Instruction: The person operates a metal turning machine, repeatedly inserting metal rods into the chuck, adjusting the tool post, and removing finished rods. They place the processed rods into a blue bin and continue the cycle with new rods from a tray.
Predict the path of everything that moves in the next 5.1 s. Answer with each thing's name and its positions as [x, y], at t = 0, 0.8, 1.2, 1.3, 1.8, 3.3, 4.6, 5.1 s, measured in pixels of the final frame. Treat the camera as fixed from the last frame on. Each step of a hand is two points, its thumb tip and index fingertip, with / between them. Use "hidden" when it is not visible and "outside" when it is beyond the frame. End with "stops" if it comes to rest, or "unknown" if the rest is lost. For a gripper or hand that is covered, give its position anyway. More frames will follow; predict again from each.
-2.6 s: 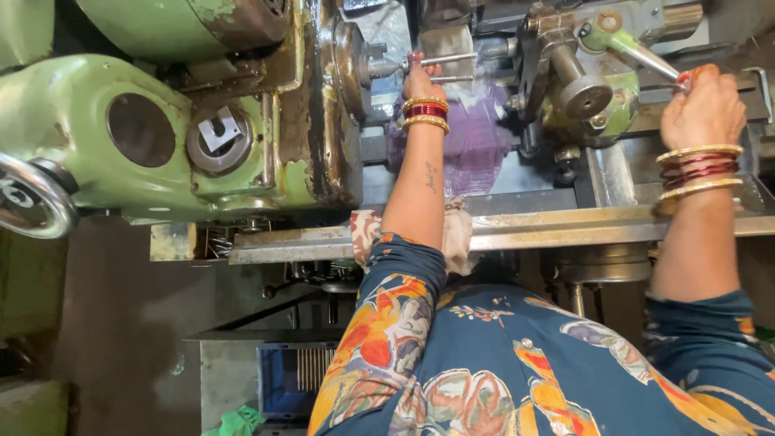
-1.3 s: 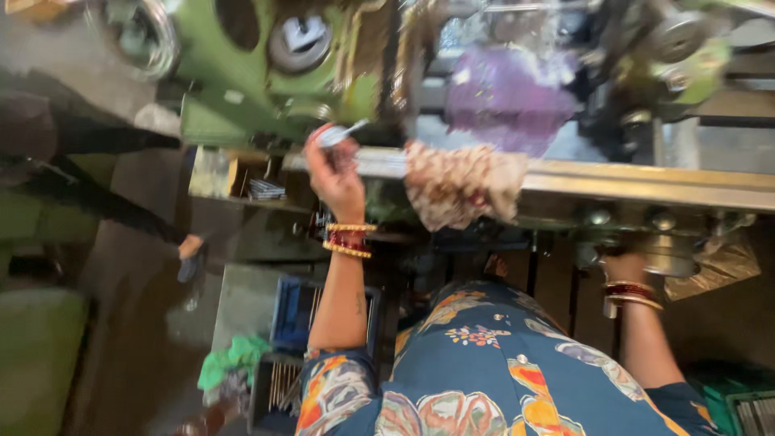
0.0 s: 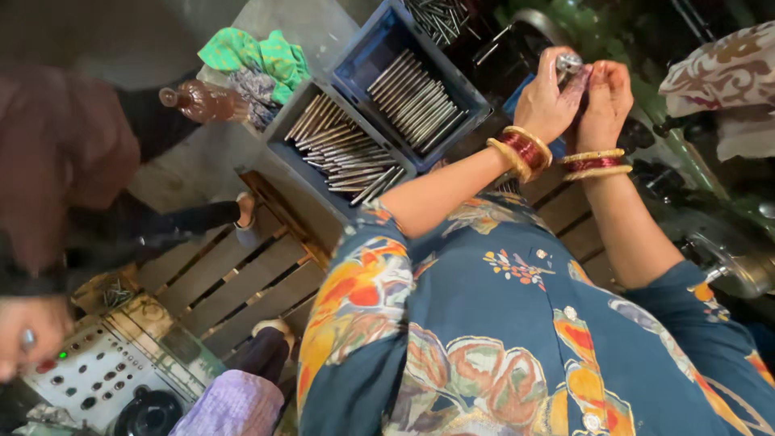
steel rod: [562, 75] [470, 120] hidden hidden hidden hidden hidden hidden
steel rod: hidden hidden hidden hidden [329, 90] [577, 81] [436, 87] [413, 89]
small metal clamp collar: [569, 64] [710, 133] [717, 145] [719, 148] [714, 142] [598, 96] [427, 95] [405, 96]
left hand: [589, 72]/[574, 56] [480, 124]/[465, 112] [382, 120]/[386, 113] [364, 127]/[367, 114] [340, 91]/[336, 83] [649, 107]/[638, 93] [456, 82]/[424, 98] [436, 79]/[404, 97]
right hand: [598, 72]/[588, 81] [721, 151]/[705, 153] [725, 156]/[708, 159] [728, 160]/[712, 163] [722, 157]/[701, 163] [601, 93]/[584, 128] [640, 209]/[637, 208] [645, 208]/[643, 210]

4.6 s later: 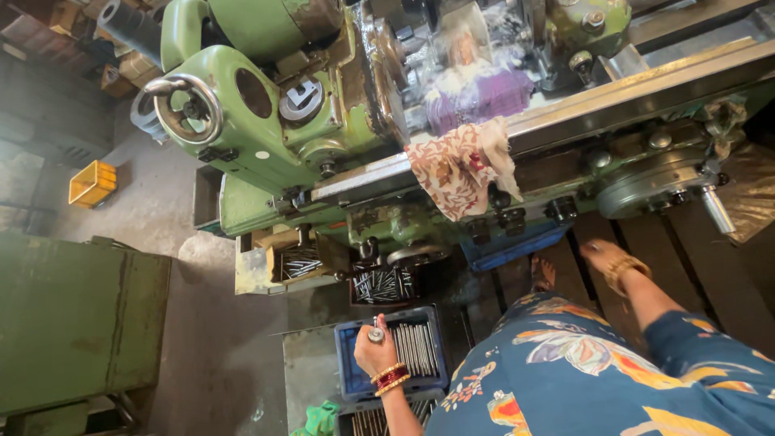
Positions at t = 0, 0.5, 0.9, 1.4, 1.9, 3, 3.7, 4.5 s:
steel rod: [375, 327] [368, 340] [374, 331] [399, 300] hidden [474, 48] stops
small metal clamp collar: [375, 335] [368, 347] [374, 340] [398, 306] [426, 128] [443, 34] stops
small hex key: hidden hidden hidden hidden [603, 9] outside outside outside
left hand: [380, 315]/[377, 338] [372, 324]/[370, 348] [379, 317]/[377, 339] [408, 289]/[399, 310] [453, 94]/[439, 114] [452, 26]/[456, 29] stops
right hand: [576, 244]/[579, 243] [579, 239]/[586, 239] [596, 246]/[600, 244] [533, 237]/[535, 236] [595, 17]/[595, 15] outside outside outside

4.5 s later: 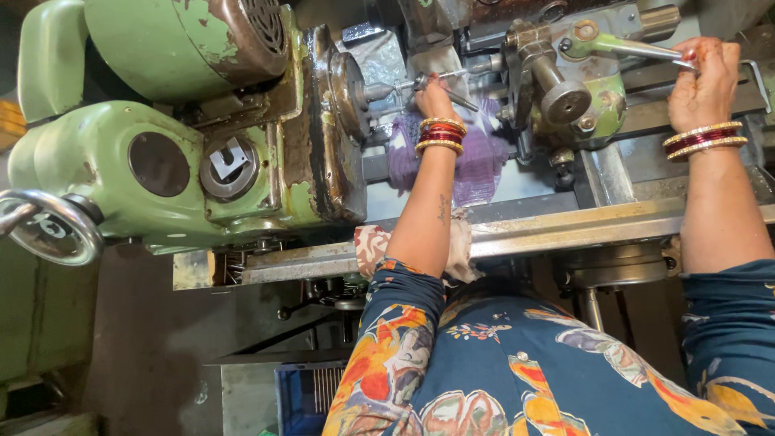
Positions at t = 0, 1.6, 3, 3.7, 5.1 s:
steel rod: [441, 78] [441, 78] [445, 103] [438, 87] [441, 116]
steel rod: [457, 99] [459, 98] [441, 88] [440, 70] [427, 77]
small metal clamp collar: [421, 82] [429, 77] [407, 88] [407, 78] [394, 86]
left hand: [433, 75]/[437, 73] [435, 67]/[440, 75] [412, 80]/[422, 84] [408, 70]/[414, 73] [452, 121]/[431, 101]
right hand: [701, 74]/[688, 69] [691, 46]/[686, 44] unknown

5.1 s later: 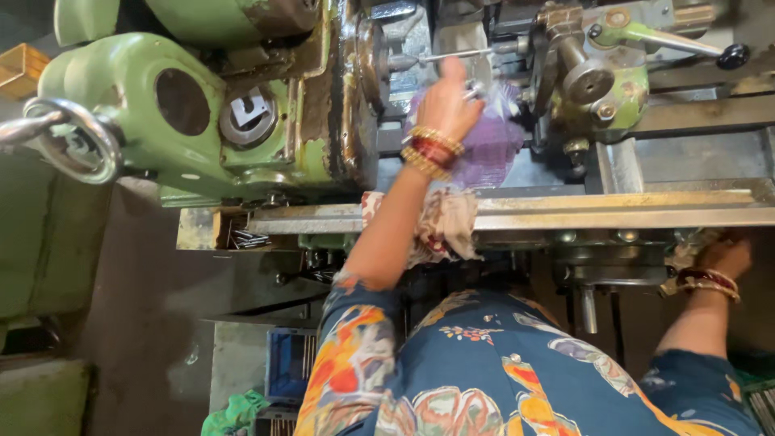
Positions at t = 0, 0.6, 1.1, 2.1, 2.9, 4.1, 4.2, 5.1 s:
steel rod: [466, 94] [333, 293] [354, 317] [383, 289] hidden hidden hidden hidden
steel rod: hidden hidden hidden hidden hidden [370, 330] [365, 334] [319, 333]
small metal clamp collar: hidden [322, 299] [349, 312] [395, 264] hidden [355, 303] [353, 306] [348, 338]
left hand: [475, 102]/[458, 79] [336, 290]/[323, 291] [356, 311]/[343, 299] [385, 291]/[373, 284] [297, 378]/[288, 370] [367, 300]/[365, 287] [359, 304]/[357, 292] [362, 320]/[343, 332]
right hand: [722, 231]/[722, 229] [417, 288]/[419, 288] [373, 292]/[373, 297] [422, 258]/[421, 258] [514, 256]/[515, 260] [383, 296]/[380, 299] [381, 296]/[377, 297] [403, 278]/[398, 294]

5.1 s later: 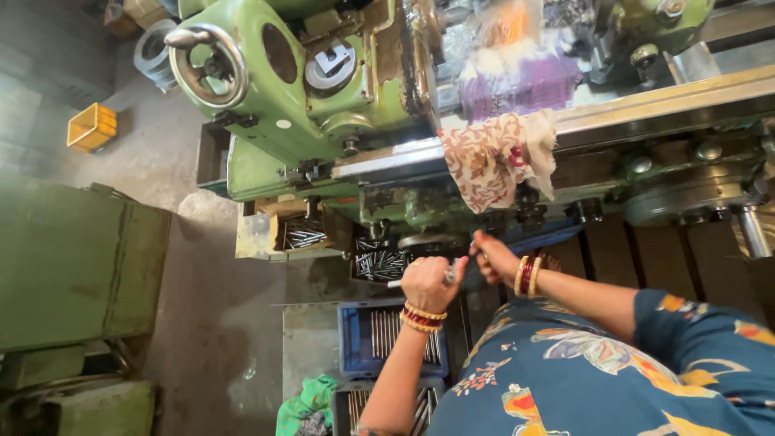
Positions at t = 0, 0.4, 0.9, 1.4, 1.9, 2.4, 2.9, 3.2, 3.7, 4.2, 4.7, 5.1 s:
steel rod: [418, 280] [390, 308] [394, 317] [391, 325] [398, 323] [447, 287] outside [533, 45] [527, 39] stops
small metal clamp collar: [451, 275] [389, 318] [394, 327] [391, 334] [398, 332] [444, 296] outside [496, 22] [497, 17] stops
small hex key: [473, 246] [535, 245] [613, 245] [637, 255] [615, 253] [656, 138] outside outside outside stops
left hand: [459, 261]/[442, 276] [397, 295]/[392, 317] [400, 305]/[393, 327] [397, 312]/[391, 334] [404, 312]/[397, 334] [456, 280]/[443, 299] outside/[519, 4] [512, 15]/[516, 25] [503, 19]/[507, 23] [501, 15]/[508, 23] [499, 21]/[503, 23] [498, 19]/[499, 27]
right hand: [482, 236]/[478, 255] [631, 241]/[632, 238] [598, 238]/[601, 237] [615, 244]/[622, 244] [596, 245]/[600, 245] [541, 252]/[537, 253] outside outside outside outside stops

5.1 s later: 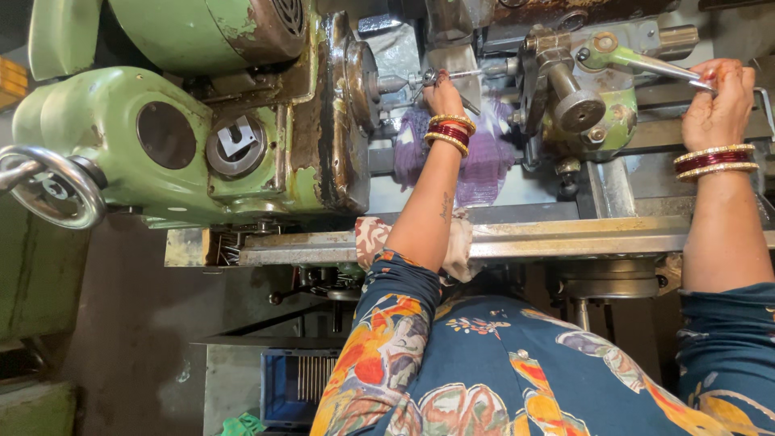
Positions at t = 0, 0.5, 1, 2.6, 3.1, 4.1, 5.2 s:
steel rod: [453, 74] [453, 74] [453, 74] [472, 97] [470, 123] [308, 387] [351, 349]
steel rod: [464, 99] [465, 99] [470, 97] [449, 66] [449, 66] hidden hidden
small metal clamp collar: [414, 80] [414, 80] [414, 80] hidden hidden [352, 334] [451, 299]
tailstock lever with black knob: [656, 65] [657, 66] [653, 66] [677, 54] [677, 54] hidden hidden
left hand: [442, 71]/[443, 75] [443, 70]/[446, 73] [449, 65]/[455, 76] [475, 89]/[472, 95] [473, 123]/[456, 101] [361, 333]/[349, 321] [380, 337]/[372, 332]
right hand: [718, 100]/[706, 95] [718, 100]/[706, 95] [704, 75]/[694, 83] unknown

